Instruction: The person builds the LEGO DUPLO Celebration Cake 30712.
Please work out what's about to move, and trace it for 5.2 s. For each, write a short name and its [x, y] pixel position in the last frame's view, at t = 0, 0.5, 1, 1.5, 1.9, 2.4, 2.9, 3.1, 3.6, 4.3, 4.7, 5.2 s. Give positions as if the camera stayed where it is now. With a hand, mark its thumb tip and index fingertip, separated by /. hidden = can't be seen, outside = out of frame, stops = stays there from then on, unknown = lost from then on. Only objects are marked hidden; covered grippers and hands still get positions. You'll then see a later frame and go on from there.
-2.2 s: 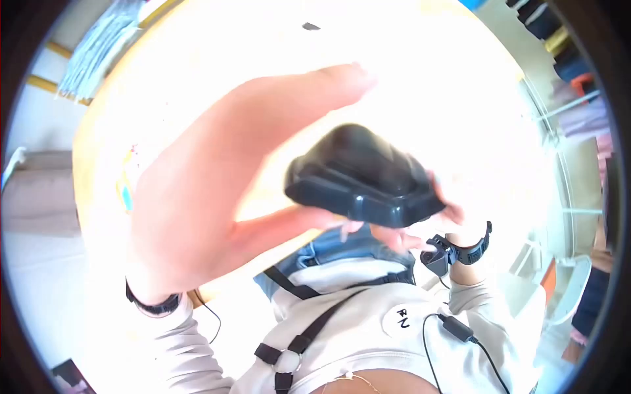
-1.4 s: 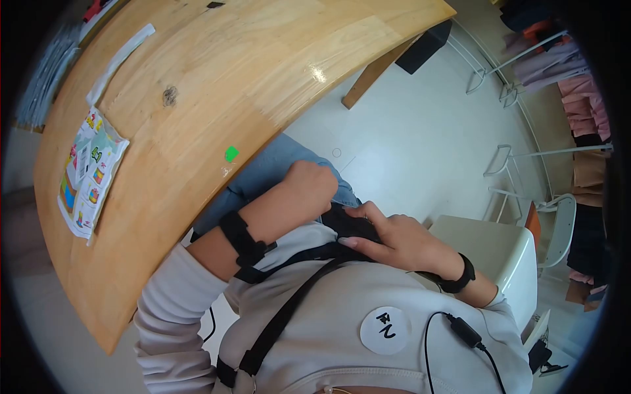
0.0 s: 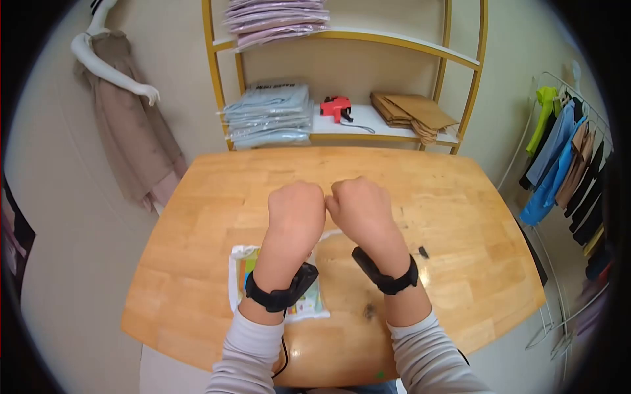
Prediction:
left hand: [317, 198]/[305, 202] [317, 213]/[313, 215] [320, 218]/[317, 219] [322, 220]/[320, 222] [324, 221]/[320, 222] [327, 220]/[323, 222] [327, 224]/[324, 225] [327, 224]/[324, 226] [327, 229]/[327, 228] [327, 232]/[330, 231] stops
right hand: [330, 195]/[339, 196] [334, 212]/[335, 214] [341, 220]/[339, 221] [342, 224]/[340, 226] [342, 225]/[339, 225] [340, 226]/[346, 229] stops

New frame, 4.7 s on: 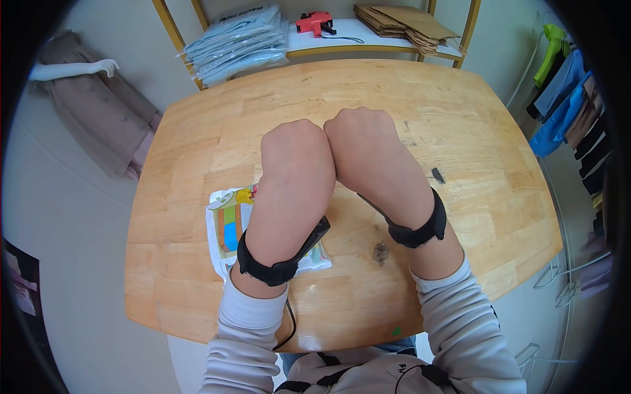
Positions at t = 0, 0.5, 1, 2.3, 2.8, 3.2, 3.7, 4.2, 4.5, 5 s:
white printed DUPLO bag: [233, 229] [233, 229] [233, 229] [282, 197] [274, 157] [205, 152] [170, 223] stops
paper instruction sheet: hidden hidden hidden [349, 203] [349, 203] [349, 203] [345, 205] [365, 135] [341, 42] [260, 49]
left hand: [312, 160]/[313, 159] [313, 164]/[315, 160] [302, 154]/[293, 147] [229, 161]/[217, 166] [202, 139]/[198, 138] [107, 147]/[114, 147] [142, 201]/[137, 199] [269, 161]/[279, 144] [299, 75]/[323, 78] [245, 41]/[276, 69]
right hand: [335, 149]/[342, 151] [333, 151]/[340, 151] [317, 166]/[323, 157] [349, 161]/[356, 158] [353, 136]/[358, 133] [338, 107]/[339, 106] [357, 190]/[361, 170] [369, 130]/[375, 116] [367, 29]/[375, 24] [275, 98]/[268, 79]

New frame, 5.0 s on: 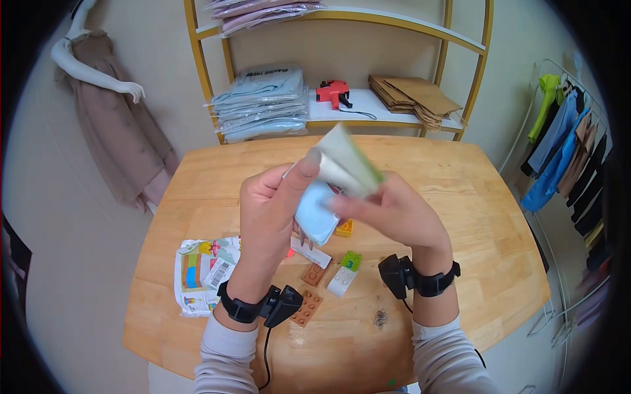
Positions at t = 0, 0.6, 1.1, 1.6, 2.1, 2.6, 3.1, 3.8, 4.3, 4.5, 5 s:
paper instruction sheet: [333, 183] [399, 162] [337, 207] [300, 162] [297, 178] [288, 157] [320, 148] [321, 151] [309, 155] stops
left hand: [310, 156]/[327, 180] [347, 169]/[336, 146] [267, 133]/[328, 120] [312, 151]/[325, 108] [230, 138]/[328, 121] [236, 146]/[280, 120] [279, 148]/[287, 126] [245, 147]/[279, 120] [228, 145]/[262, 111] stops
right hand: [328, 209]/[316, 182] [401, 141]/[391, 141] [373, 208]/[345, 204] [324, 195]/[345, 181] [327, 187]/[328, 194] [342, 168]/[335, 169] [401, 134]/[393, 135] [419, 125]/[406, 128] [416, 122]/[402, 130] [417, 121]/[402, 130] [423, 122]/[407, 134]

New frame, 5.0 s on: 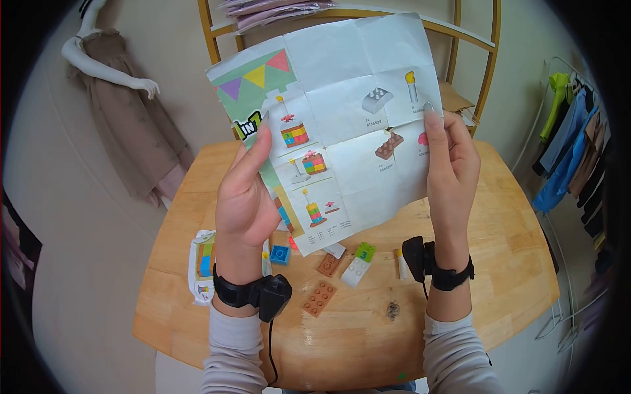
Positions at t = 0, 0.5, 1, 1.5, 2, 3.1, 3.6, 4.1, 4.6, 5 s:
paper instruction sheet: [331, 132] [333, 129] [419, 186] [458, 273] [405, 252] stops
white and yellow toy candle: [400, 263] [400, 263] [400, 263] [400, 263] [400, 263] [351, 241] [356, 239] stops
left hand: [251, 128]/[283, 99] [251, 127]/[284, 99] [364, 169]/[381, 148] [387, 191]/[397, 177] [353, 161]/[369, 147] [273, 148]/[292, 107] [165, 172]/[170, 129] [176, 138]/[179, 108] [299, 280]/[322, 270] [274, 299]/[284, 289]
right hand: [433, 110]/[419, 123] [435, 112]/[421, 119] [494, 164]/[482, 166] [452, 294]/[464, 251] [392, 283]/[392, 234] [350, 236]/[353, 232] [298, 229]/[310, 229] [361, 238]/[354, 234] [432, 278]/[420, 275] [430, 280]/[421, 280]

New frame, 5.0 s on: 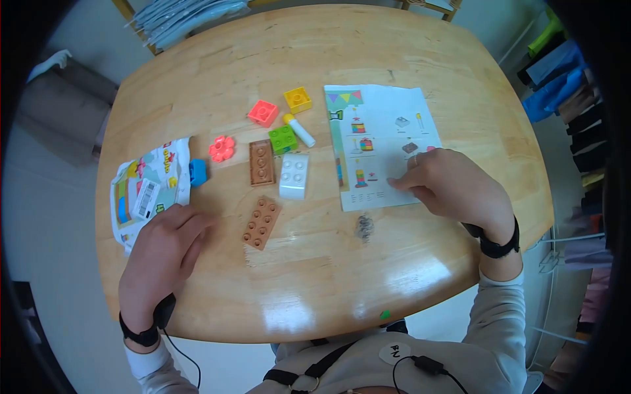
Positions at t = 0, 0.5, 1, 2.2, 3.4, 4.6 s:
blue square brick: [197, 172] [197, 172] [197, 172] [204, 163] [249, 217] [274, 235]
coral red square brick: [263, 112] [263, 112] [263, 112] [263, 112] [262, 114] [284, 229]
brown 2x4 plate: [261, 223] [299, 259] [325, 257] stops
left hand: [200, 241]/[207, 226] [286, 275]/[283, 251] [293, 261]/[301, 231] [201, 170]/[199, 152] [246, 233]/[242, 209] [268, 252]/[270, 213]
right hand: [415, 186]/[402, 185] [396, 175]/[396, 170] [398, 169]/[395, 164] [393, 175]/[391, 170] [275, 105]/[247, 103] [291, 250]/[277, 219]

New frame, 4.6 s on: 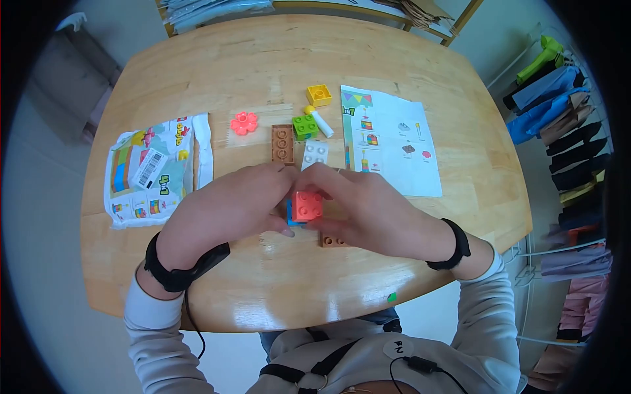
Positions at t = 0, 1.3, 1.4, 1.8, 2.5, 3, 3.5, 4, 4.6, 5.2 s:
blue square brick: [293, 213] [294, 208] [294, 210] [293, 206] [291, 204] [291, 204] [290, 204] [291, 202] [282, 189] [211, 41]
coral red square brick: [307, 205] [313, 210] [317, 206] [301, 217] [314, 206] [314, 206] [314, 205] [317, 203] [328, 183] [382, 42]
left hand: [287, 229]/[291, 190] [287, 227]/[294, 198] [283, 226]/[287, 198] [284, 224]/[290, 192] [295, 227]/[301, 189] [298, 227]/[298, 190] [297, 230]/[287, 186] [273, 205]/[260, 154] [270, 203]/[282, 173] [172, 37]/[235, 34]
right hand: [318, 222]/[310, 188] [327, 218]/[315, 189] [329, 218]/[320, 187] [314, 220]/[308, 196] [321, 220]/[312, 192] [323, 218]/[311, 190] [322, 217]/[312, 192] [385, 116]/[384, 96] [343, 183]/[334, 170] [416, 34]/[357, 34]

